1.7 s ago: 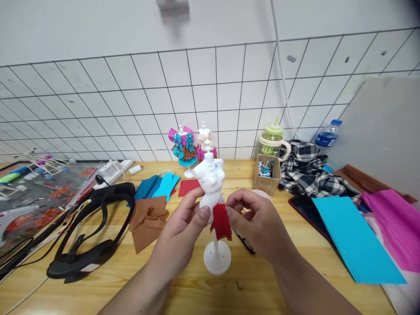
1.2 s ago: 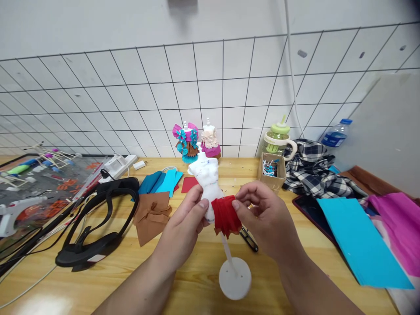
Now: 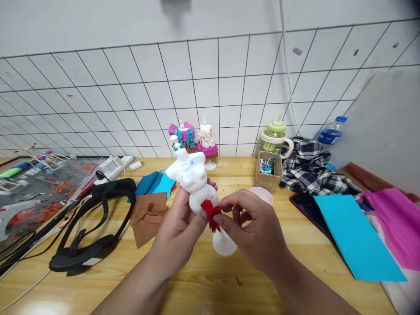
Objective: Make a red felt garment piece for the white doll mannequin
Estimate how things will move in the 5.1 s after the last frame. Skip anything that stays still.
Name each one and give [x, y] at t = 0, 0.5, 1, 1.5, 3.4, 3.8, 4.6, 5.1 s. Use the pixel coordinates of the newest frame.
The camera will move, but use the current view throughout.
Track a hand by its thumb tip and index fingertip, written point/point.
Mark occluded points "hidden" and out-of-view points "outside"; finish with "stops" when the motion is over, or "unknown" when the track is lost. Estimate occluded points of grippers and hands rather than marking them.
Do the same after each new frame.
white doll mannequin with red skirt: [200, 192] [200, 193] [204, 197] [208, 197] [205, 197] [197, 193] [204, 197] [203, 200]
left hand: [211, 208]/[208, 182] [209, 205]/[209, 183] [215, 208]/[212, 192] [219, 211]/[217, 194] [209, 206]/[214, 194] [202, 201]/[203, 182] [200, 198]/[207, 184] [208, 218]/[211, 186]
right hand: [217, 216]/[217, 211] [234, 200]/[234, 205] [221, 219]/[218, 215] [222, 212]/[220, 214] [220, 214]/[223, 205] [219, 215]/[216, 214] [233, 207]/[226, 200] [225, 205]/[219, 201]

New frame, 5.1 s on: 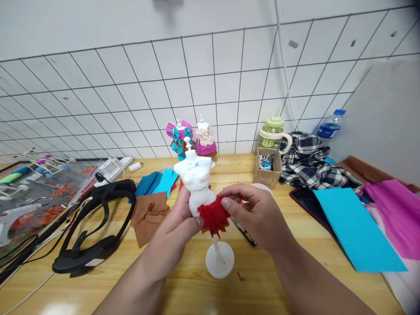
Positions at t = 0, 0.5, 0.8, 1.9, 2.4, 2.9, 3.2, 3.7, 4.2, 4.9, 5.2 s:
white doll mannequin with red skirt: [201, 198] [203, 200] [202, 203] [192, 188] [193, 191] [198, 194] [198, 195] [199, 195] [182, 185] [178, 187] [170, 185]
left hand: [206, 215]/[209, 183] [205, 215]/[209, 183] [187, 201]/[211, 194] unknown
right hand: [223, 201]/[218, 198] [223, 200]/[221, 197] [218, 207]/[219, 205] [222, 202]/[223, 202] [218, 208]/[216, 204] [219, 212]/[216, 211] [217, 214]/[212, 207] [218, 216]/[208, 208] [212, 215]/[210, 207] [204, 214]/[206, 207] [213, 210]/[211, 204]

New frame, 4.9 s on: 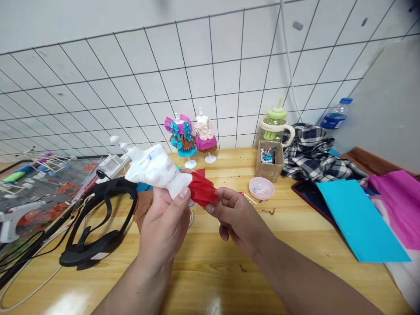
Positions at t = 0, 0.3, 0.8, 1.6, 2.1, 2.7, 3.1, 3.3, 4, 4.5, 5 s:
white doll mannequin with red skirt: [176, 181] [167, 179] [165, 180] [152, 187] [158, 208] [178, 189] [187, 185] [175, 177] [183, 178] stops
left hand: [186, 187]/[184, 180] [179, 187]/[175, 170] [175, 189]/[175, 167] [169, 204]/[162, 177] [173, 225]/[163, 203] [185, 204]/[176, 180] [193, 199]/[188, 176] [185, 188]/[178, 170] [194, 187]/[184, 168] [200, 188]/[184, 169] [197, 185]/[184, 168]
right hand: [204, 208]/[206, 201] [212, 204]/[210, 198] [209, 206]/[208, 204] [216, 199]/[209, 200] [216, 202]/[224, 211] [220, 197]/[214, 197] [221, 196]/[214, 193] [224, 188]/[213, 187] [219, 198]/[214, 190] [206, 206]/[209, 187] [211, 205]/[213, 182]

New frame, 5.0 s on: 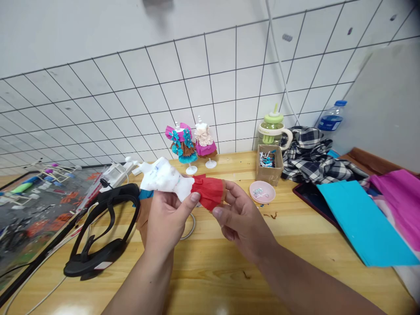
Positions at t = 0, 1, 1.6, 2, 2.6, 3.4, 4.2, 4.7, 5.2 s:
white doll mannequin with red skirt: [181, 186] [180, 227] [184, 228] [187, 186] [200, 168] [210, 168] stops
red felt strip: [239, 199] [239, 199] [239, 199] [239, 199] [239, 199] [233, 202] [209, 214] [207, 212] [214, 215]
black thread snips: hidden hidden [248, 229] [248, 229] [248, 229] [248, 229] [248, 229] [252, 228] [256, 228]
left hand: [197, 192]/[184, 175] [183, 226]/[176, 219] [191, 230]/[185, 221] [196, 198]/[186, 181] [210, 172]/[197, 161] [183, 186]/[181, 183] [213, 214]/[209, 215] [212, 211]/[207, 215] [216, 214]/[214, 215]
right hand: [211, 210]/[213, 187] [225, 194]/[221, 187] [222, 204]/[219, 190] [236, 180]/[237, 168] [265, 170]/[266, 153] [241, 202]/[236, 202] [256, 214]/[255, 213] [233, 224]/[223, 217] [260, 218]/[262, 214]

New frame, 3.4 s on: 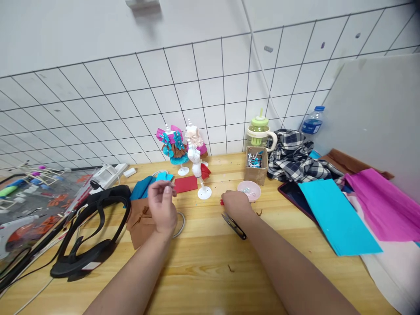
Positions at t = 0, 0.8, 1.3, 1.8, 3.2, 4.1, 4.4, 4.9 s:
red felt strip: [222, 202] [198, 214] [196, 213] [202, 215] [207, 219] [209, 218] [212, 221] [209, 224]
black thread snips: [234, 227] [234, 227] [239, 226] [243, 225] hidden [242, 217] [215, 214] [214, 217]
left hand: [171, 187]/[170, 184] [202, 213]/[199, 215] [201, 211]/[197, 215] [205, 213]/[203, 214] [211, 227]/[211, 214] [220, 251]/[222, 224] [228, 267]/[228, 231] [230, 270]/[232, 233]
right hand: [229, 202]/[225, 202] [243, 212]/[243, 212] [221, 222]/[212, 217] [247, 216]/[249, 213] [215, 216]/[215, 225] [246, 221]/[251, 220] [224, 211]/[221, 211] [220, 212]/[220, 213]

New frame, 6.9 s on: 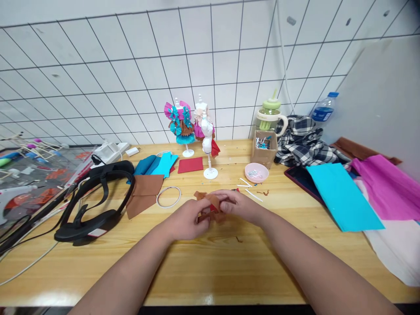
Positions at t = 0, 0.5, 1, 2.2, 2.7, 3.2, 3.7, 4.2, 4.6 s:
short brown felt strip: [214, 203] [210, 209] [215, 197] [223, 196] [225, 189] [220, 197] [205, 183] [216, 211] [216, 224]
crumpled brown felt scrap: [202, 197] [212, 224] [217, 231] [195, 232] [190, 193] stops
left hand: [207, 221]/[221, 214] [205, 228]/[216, 236] [213, 232]/[220, 237] [189, 231]/[192, 237] [174, 204]/[186, 182] [216, 208]/[216, 216] [204, 193]/[208, 194] [211, 220]/[220, 216] [207, 222]/[220, 218]
right hand: [219, 206]/[206, 199] [213, 217]/[205, 206] [216, 203]/[213, 189] [240, 173]/[238, 164] [226, 187]/[225, 174] [223, 191]/[221, 174] [232, 192]/[228, 188] [220, 219]/[208, 194] [222, 223]/[211, 202]

